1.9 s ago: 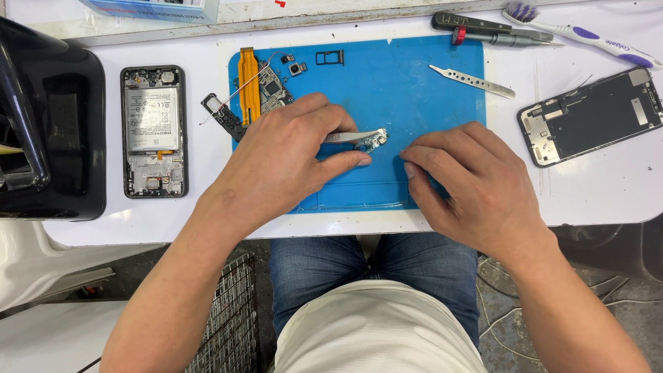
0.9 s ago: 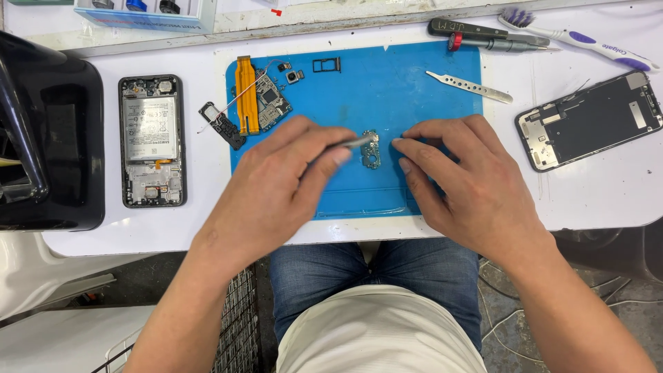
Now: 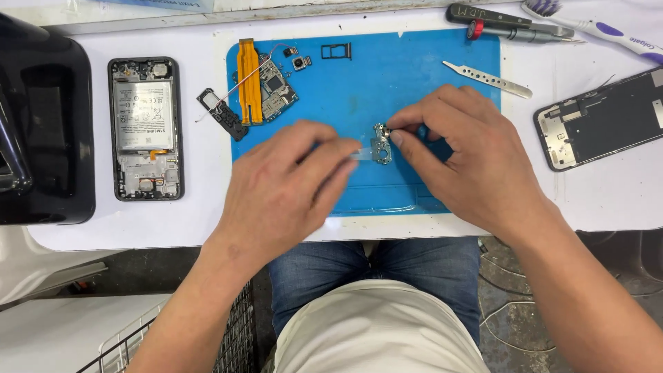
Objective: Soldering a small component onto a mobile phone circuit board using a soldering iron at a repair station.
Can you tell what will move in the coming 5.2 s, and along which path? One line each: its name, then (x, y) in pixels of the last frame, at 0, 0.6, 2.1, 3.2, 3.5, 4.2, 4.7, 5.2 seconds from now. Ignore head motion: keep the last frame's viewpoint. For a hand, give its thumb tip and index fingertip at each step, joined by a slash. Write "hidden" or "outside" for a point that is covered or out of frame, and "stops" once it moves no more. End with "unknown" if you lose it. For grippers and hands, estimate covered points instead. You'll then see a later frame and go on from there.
curved metal tweezers: (350, 155) (356, 179) (327, 151) (328, 153) (327, 153) (330, 152) (326, 153) (323, 151)
left hand: (355, 160)/(352, 146) (373, 179)/(372, 153) (319, 142)/(355, 133) (330, 143)/(360, 133) (335, 144)/(360, 134) (334, 142)/(357, 137) (324, 145)/(348, 136) (344, 149)/(346, 136)

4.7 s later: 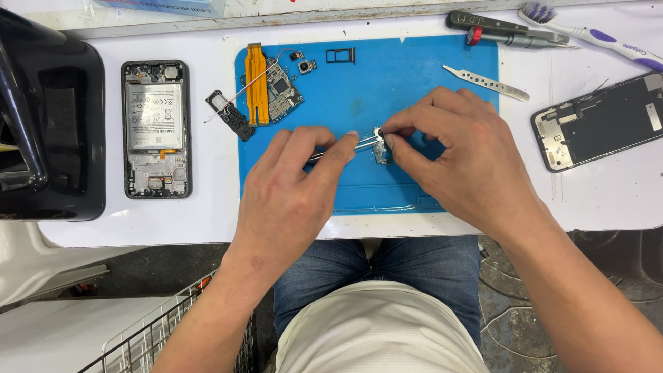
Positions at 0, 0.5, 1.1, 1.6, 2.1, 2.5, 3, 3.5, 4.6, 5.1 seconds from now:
left hand: (327, 145)/(351, 136) (347, 149)/(349, 136) (354, 150)/(357, 131) (356, 150)/(357, 136) (337, 148)/(357, 143) (341, 154)/(359, 143) (352, 155)/(363, 143) (345, 151)/(360, 142) stops
right hand: (392, 138)/(384, 132) (392, 136)/(384, 134) (419, 116)/(404, 109) (418, 116)/(403, 112) (418, 143)/(405, 130) (539, 145)/(532, 132) unknown

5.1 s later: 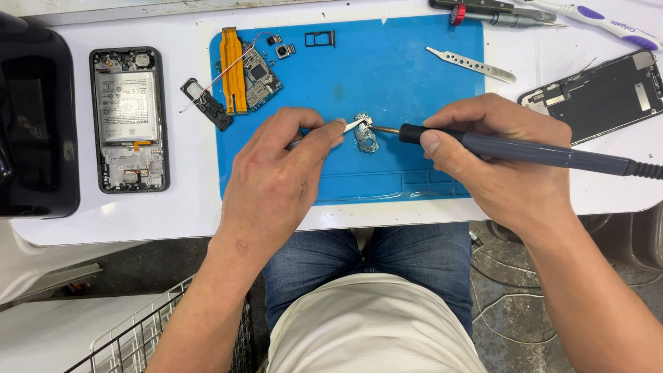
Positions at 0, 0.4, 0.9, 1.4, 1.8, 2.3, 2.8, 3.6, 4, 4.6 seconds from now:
grey soldering iron: (516, 150) (515, 151) (517, 150) (517, 152) (594, 154) outside outside outside stops
right hand: (426, 128)/(431, 125) (425, 129)/(430, 126) (429, 126)/(435, 126) (429, 128)/(433, 127) (543, 135)/(536, 124) (652, 166)/(656, 164) (647, 154)/(644, 166) (653, 150)/(646, 167) stops

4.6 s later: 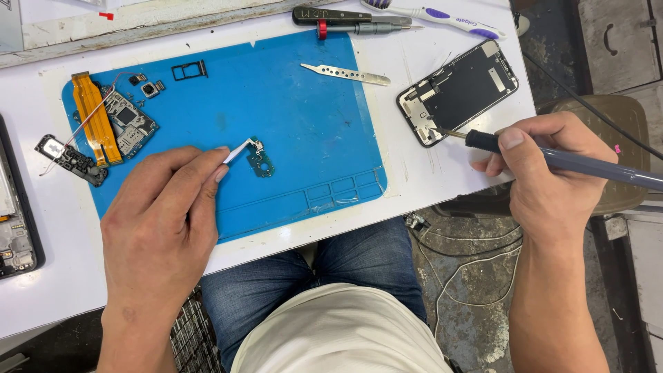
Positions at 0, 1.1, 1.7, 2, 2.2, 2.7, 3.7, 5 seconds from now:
grey soldering iron: (570, 163) (566, 162) (571, 164) (567, 162) (567, 161) (566, 161) (566, 158) (397, 153)
right hand: (509, 125)/(509, 139) (504, 126)/(506, 140) (503, 128)/(505, 141) (502, 129)/(503, 143) (503, 128)/(504, 142) (502, 128)/(504, 143) (504, 125)/(503, 138) (316, 139)/(324, 140)

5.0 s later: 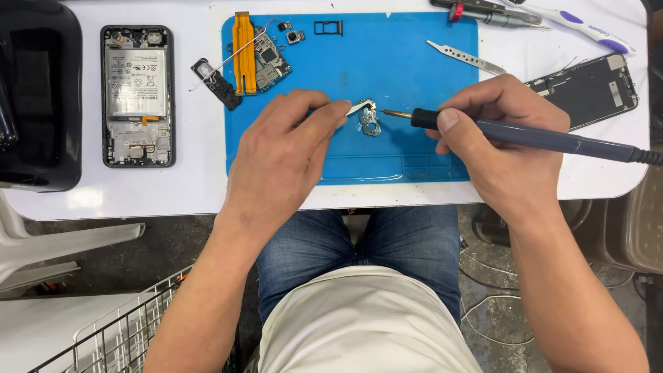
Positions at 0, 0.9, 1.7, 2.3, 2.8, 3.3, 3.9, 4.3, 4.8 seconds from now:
grey soldering iron: (523, 136) (511, 140) (510, 141) (512, 140) (510, 140) (515, 138) (510, 141) (508, 141) (531, 129)
left hand: (334, 121)/(344, 105) (332, 118)/(345, 106) (332, 119)/(345, 105) (331, 118)/(346, 106) (331, 118)/(345, 106) (333, 119)/(344, 105) (330, 119)/(345, 106) (330, 119)/(345, 107) (349, 122)/(340, 115)
right hand: (443, 110)/(447, 113) (433, 111)/(434, 116) (431, 113)/(434, 115) (433, 111)/(434, 115) (433, 110)/(434, 115) (438, 110)/(438, 115) (430, 112)/(432, 117) (432, 112)/(433, 116) (473, 92)/(477, 83)

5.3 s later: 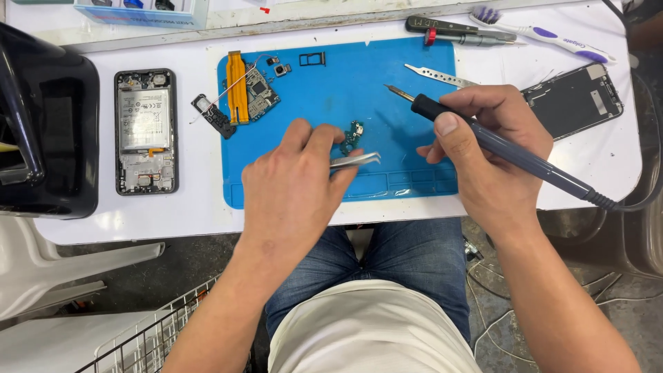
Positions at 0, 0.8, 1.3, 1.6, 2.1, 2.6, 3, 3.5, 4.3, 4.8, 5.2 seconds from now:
curved metal tweezers: (342, 163) (317, 152) (321, 156) (321, 157) (321, 157) (320, 156) (320, 157) (320, 156) (325, 154) (318, 154) (316, 155)
grey soldering iron: (499, 146) (475, 145) (481, 155) (502, 154) (496, 155) (497, 154) (495, 159) (501, 153) stops
left hand: (356, 159)/(335, 140) (321, 162)/(326, 139) (322, 155)/(334, 148) (321, 154)/(335, 147) (321, 153)/(336, 147) (320, 154)/(335, 147) (322, 153)/(335, 147) (323, 152)/(334, 148) (318, 153)/(334, 150) stops
right hand: (442, 117)/(448, 104) (428, 128)/(420, 101) (425, 129)/(422, 109) (427, 130)/(429, 147) (417, 133)/(417, 148) (419, 132)/(419, 149) (418, 134)/(419, 152) (425, 130)/(423, 146) (421, 134)/(421, 150) (418, 134)/(417, 148) (422, 131)/(422, 145)

